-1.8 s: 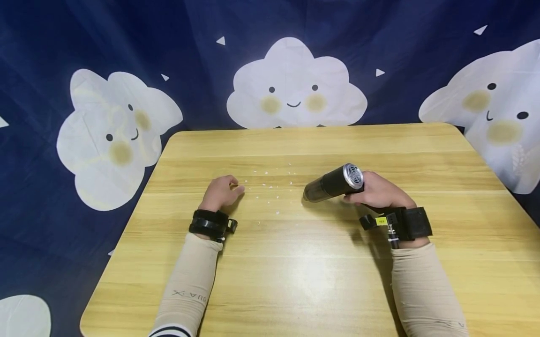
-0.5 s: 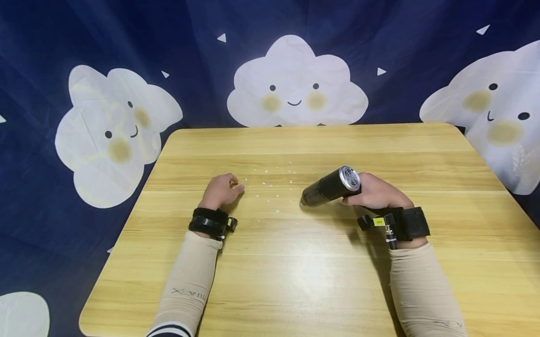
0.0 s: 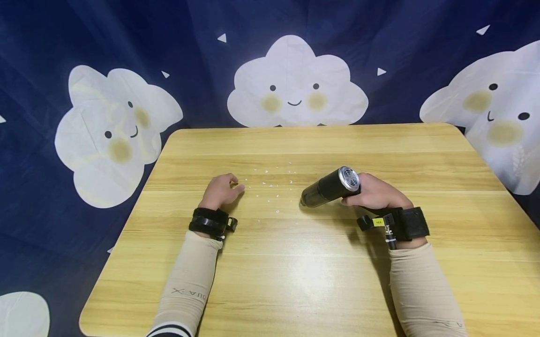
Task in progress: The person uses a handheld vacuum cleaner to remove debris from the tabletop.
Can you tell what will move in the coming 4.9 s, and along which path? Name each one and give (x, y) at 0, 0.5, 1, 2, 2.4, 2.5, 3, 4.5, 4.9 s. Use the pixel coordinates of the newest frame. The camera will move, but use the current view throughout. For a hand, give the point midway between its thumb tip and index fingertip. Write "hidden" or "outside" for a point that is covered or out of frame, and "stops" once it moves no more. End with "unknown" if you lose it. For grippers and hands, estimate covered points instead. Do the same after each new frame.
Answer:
black handheld vacuum cleaner: (332, 186) (331, 187) (330, 187) (328, 188) (327, 187) (327, 186) (322, 186) stops
right hand: (340, 199) (339, 200) (338, 200) (335, 201) (335, 200) (334, 200) (330, 199) stops

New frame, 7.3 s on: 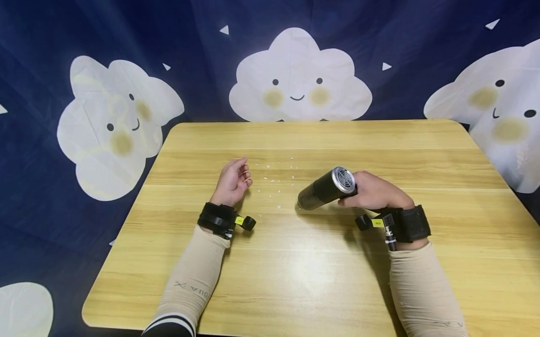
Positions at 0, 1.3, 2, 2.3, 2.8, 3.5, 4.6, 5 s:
black handheld vacuum cleaner: (327, 188) (329, 188) (326, 192) (326, 193) (324, 195) (321, 198) (314, 191) (310, 190)
left hand: (242, 161) (237, 159) (226, 157) stops
right hand: (336, 201) (337, 201) (336, 205) (335, 206) (334, 208) (331, 209) (323, 205) (318, 203)

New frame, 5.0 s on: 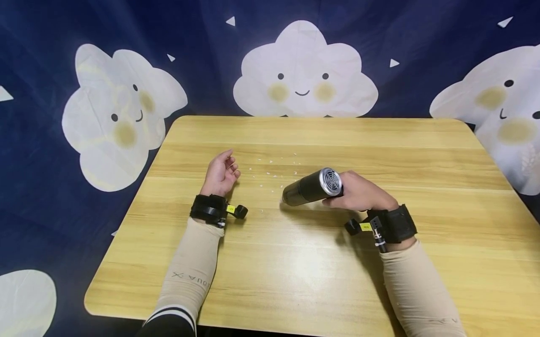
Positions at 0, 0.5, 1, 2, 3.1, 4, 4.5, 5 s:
black handheld vacuum cleaner: (314, 187) (312, 188) (310, 188) (308, 189) (296, 197) (293, 199) (297, 191) (318, 166)
right hand: (322, 200) (318, 202) (317, 202) (316, 203) (303, 209) (300, 211) (304, 203) (319, 178)

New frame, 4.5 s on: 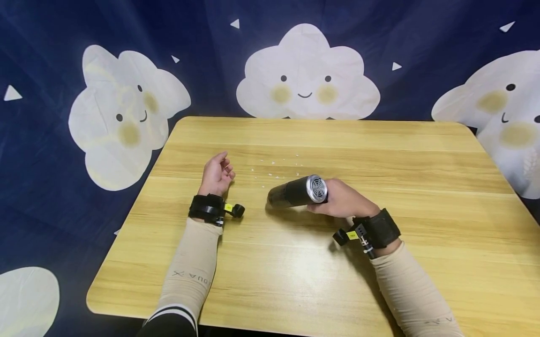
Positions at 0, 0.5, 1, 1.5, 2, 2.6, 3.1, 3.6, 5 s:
black handheld vacuum cleaner: (300, 192) (320, 167) (334, 160) (333, 164) (331, 165) (331, 165) (333, 163) (338, 160) (335, 162)
right hand: (306, 203) (321, 180) (331, 173) (332, 177) (330, 179) (330, 179) (332, 178) (335, 172) (330, 171)

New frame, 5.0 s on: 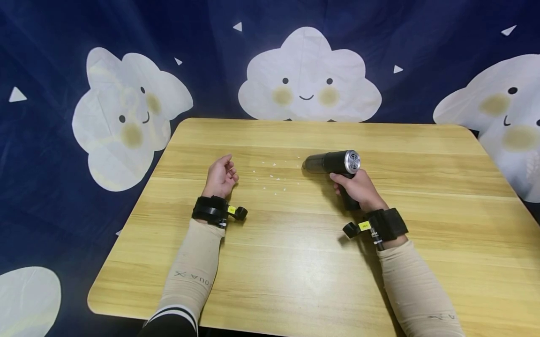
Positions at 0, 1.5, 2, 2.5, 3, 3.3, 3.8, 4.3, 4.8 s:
black handheld vacuum cleaner: (336, 164) (331, 142) (330, 147) (328, 147) (326, 147) (325, 147) (329, 146) (339, 147) (330, 153)
left hand: (228, 156) (234, 156) (251, 163) stops
right hand: (331, 173) (328, 152) (328, 157) (324, 157) (322, 157) (321, 157) (326, 156) (336, 159) (329, 164)

